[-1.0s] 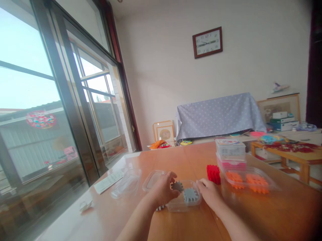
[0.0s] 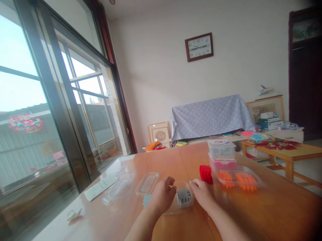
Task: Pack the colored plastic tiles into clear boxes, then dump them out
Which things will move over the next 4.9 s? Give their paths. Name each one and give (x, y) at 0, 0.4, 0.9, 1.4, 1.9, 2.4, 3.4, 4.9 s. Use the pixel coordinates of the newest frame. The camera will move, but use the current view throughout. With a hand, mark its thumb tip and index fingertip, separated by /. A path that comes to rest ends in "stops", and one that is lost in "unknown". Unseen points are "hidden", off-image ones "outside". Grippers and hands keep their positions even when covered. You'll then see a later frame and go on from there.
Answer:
gray plastic tile: (147, 199) (147, 199) (147, 199) (147, 199) (147, 203) (164, 193) (163, 205) (163, 203)
left hand: (173, 187)/(175, 185) (139, 181)/(140, 186) (138, 186)/(140, 193) (135, 186)/(141, 192) (136, 186)/(141, 192) stops
right hand: (190, 182)/(194, 191) (190, 183)/(195, 192) (191, 182)/(193, 188) (153, 203)/(150, 190) (149, 208)/(142, 202) (165, 201)/(162, 194) (164, 200)/(164, 204) (167, 206)/(166, 194)

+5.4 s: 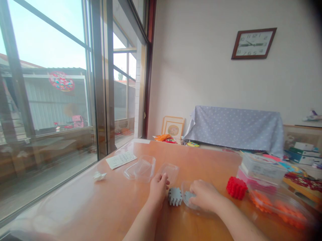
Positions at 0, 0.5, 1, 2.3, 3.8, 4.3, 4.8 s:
gray plastic tile: hidden hidden hidden hidden (174, 195) (174, 194) (193, 187)
right hand: (195, 200)/(197, 200) (193, 190)/(192, 192) (178, 202)/(175, 194) (182, 195)/(177, 185) (185, 194)/(181, 183) (176, 203)/(173, 191) (196, 194)/(192, 184)

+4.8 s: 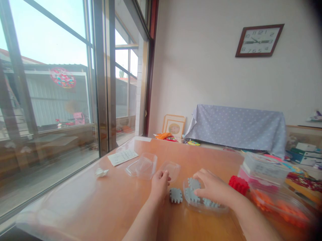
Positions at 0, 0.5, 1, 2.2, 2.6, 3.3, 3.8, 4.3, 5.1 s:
gray plastic tile: (194, 185) (192, 192) hidden hidden hidden hidden hidden hidden hidden
gray plastic tile: (176, 194) (176, 194) (176, 194) (191, 190) stops
gray plastic tile: hidden hidden hidden (176, 194) (176, 194) (176, 192) (177, 189) (179, 189) (184, 177)
left hand: (169, 170)/(168, 177) (169, 170)/(168, 177) (169, 170)/(168, 176) (171, 170)/(169, 177) (170, 170)/(168, 176) (169, 169)/(168, 176) (169, 171)/(168, 177) (175, 193)/(177, 190) (180, 177)/(178, 179)
right hand: (197, 192)/(194, 182) (190, 193)/(186, 182) (179, 203)/(172, 190) (195, 198)/(191, 185) (185, 200)/(181, 187) (180, 202)/(173, 186) (190, 185)/(188, 179) (198, 175)/(196, 171) (186, 183)/(183, 170)

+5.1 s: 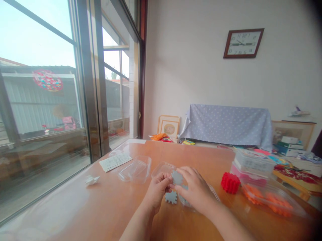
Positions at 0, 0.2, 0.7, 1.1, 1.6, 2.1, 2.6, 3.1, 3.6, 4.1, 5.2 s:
gray plastic tile: (178, 179) (179, 179) (200, 185) (204, 195) stops
gray plastic tile: (171, 197) (171, 197) (171, 197) (171, 197) (171, 197) (171, 197) (173, 195) (172, 196) (192, 186) (192, 191) (189, 191)
left hand: (173, 179)/(171, 181) (176, 181)/(174, 183) (177, 180)/(174, 184) (175, 179)/(172, 184) (172, 177)/(170, 182) (170, 183)/(169, 182) (170, 205)/(174, 191) (171, 202)/(171, 193) (187, 191)/(188, 182) (186, 195)/(190, 187) (166, 184)/(167, 181)
right hand: (179, 185)/(176, 171) (182, 186)/(177, 174) (205, 191)/(196, 181) (215, 198)/(205, 191) (190, 195)/(192, 192) (195, 183)/(193, 178) (216, 179)/(217, 189) (215, 178)/(217, 189) (217, 176)/(218, 187) (218, 175)/(219, 186) (216, 176)/(216, 185)

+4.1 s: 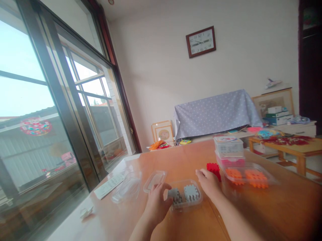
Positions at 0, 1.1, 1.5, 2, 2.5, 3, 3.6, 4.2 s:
gray plastic tile: (191, 191) (191, 191) (191, 191) (191, 191) (191, 191) (191, 191) (192, 191) (196, 176)
gray plastic tile: (174, 194) (172, 195) (172, 195) (172, 195) (172, 195) (172, 195) (172, 194) (177, 182)
clear plastic box: (185, 196) (185, 196) (185, 196) (185, 196) (185, 196) (185, 196) (184, 195) (187, 181)
clear plastic lid: (155, 181) (155, 181) (156, 181) (172, 171) (181, 186) (183, 191) (184, 191) (186, 178)
left hand: (169, 199)/(172, 191) (155, 194)/(157, 191) (154, 194)/(157, 193) (162, 191)/(165, 193) (168, 199)/(170, 201) (162, 188)/(161, 191) (166, 190)/(164, 198) (170, 180)/(169, 189)
right hand: (197, 171)/(201, 181) (197, 172)/(199, 180) (197, 172)/(200, 181) (200, 166)/(199, 175) (192, 176)/(192, 177) (192, 180)/(194, 183) (196, 185)/(196, 187) (201, 167)/(205, 171)

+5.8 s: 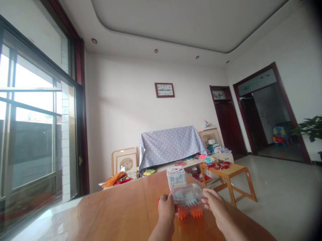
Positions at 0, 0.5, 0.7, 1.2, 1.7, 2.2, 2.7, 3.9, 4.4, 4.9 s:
stack of red plastic tiles: (159, 201) (159, 201) (159, 201) (159, 201) (159, 201) (159, 201) (159, 201) (159, 201) (158, 205) (155, 207)
left hand: (173, 193)/(173, 198) (170, 201)/(168, 200) (160, 207)/(159, 209) outside outside outside outside (156, 227)/(158, 194) (162, 225)/(161, 194) (158, 224)/(159, 199)

